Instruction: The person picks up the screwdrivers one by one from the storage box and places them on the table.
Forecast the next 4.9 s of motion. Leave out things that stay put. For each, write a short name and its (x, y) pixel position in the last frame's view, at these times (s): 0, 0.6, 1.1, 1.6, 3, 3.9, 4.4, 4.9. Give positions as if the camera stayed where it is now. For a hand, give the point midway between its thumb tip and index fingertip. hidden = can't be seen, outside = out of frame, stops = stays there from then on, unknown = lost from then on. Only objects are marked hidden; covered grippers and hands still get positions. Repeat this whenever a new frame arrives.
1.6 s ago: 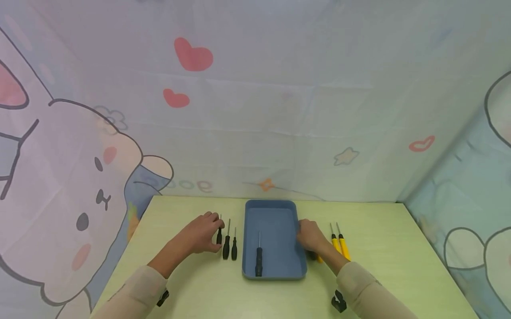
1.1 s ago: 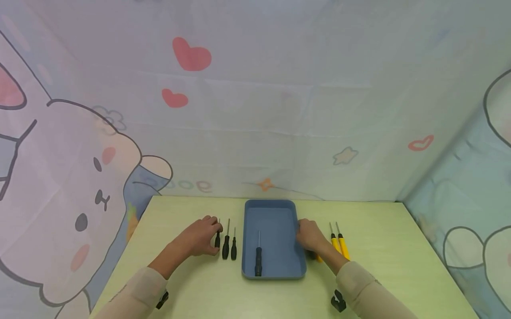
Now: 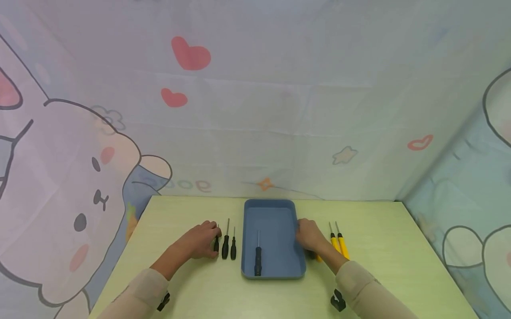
left hand: (219, 241) (219, 241) (219, 241) (220, 238) (234, 228) (243, 231) (249, 234) (254, 239)

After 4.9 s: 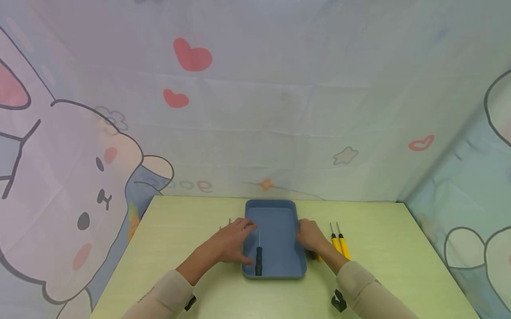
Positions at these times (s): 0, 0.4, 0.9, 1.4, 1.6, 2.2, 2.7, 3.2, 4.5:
left hand: (254, 238) (258, 243) (259, 247) (259, 250) stops

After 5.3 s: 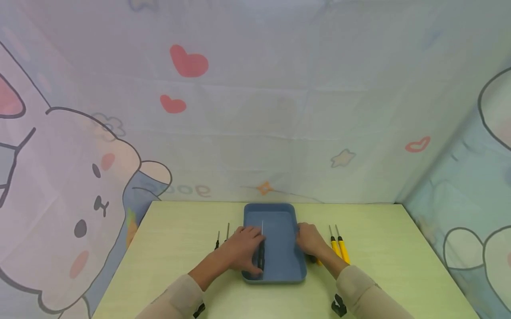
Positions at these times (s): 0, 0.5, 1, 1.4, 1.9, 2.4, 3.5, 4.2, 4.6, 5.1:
large black screwdriver: (262, 248) (260, 244) (258, 241) (256, 239) (254, 239) (250, 235) (241, 232) (236, 230) (233, 229) (228, 228)
left hand: (262, 249) (260, 246) (258, 244) (256, 241) (255, 240) (251, 238) (243, 234) (238, 232) (234, 232) (230, 231)

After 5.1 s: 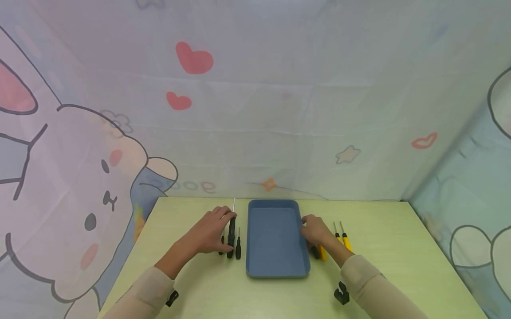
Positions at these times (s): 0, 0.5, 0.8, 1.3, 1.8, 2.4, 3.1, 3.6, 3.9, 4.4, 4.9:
large black screwdriver: (232, 224) (228, 224) (225, 224) (221, 224) (217, 226) (215, 229) (214, 233) stops
left hand: (234, 227) (230, 227) (227, 227) (223, 229) (220, 229) (217, 232) (217, 235) stops

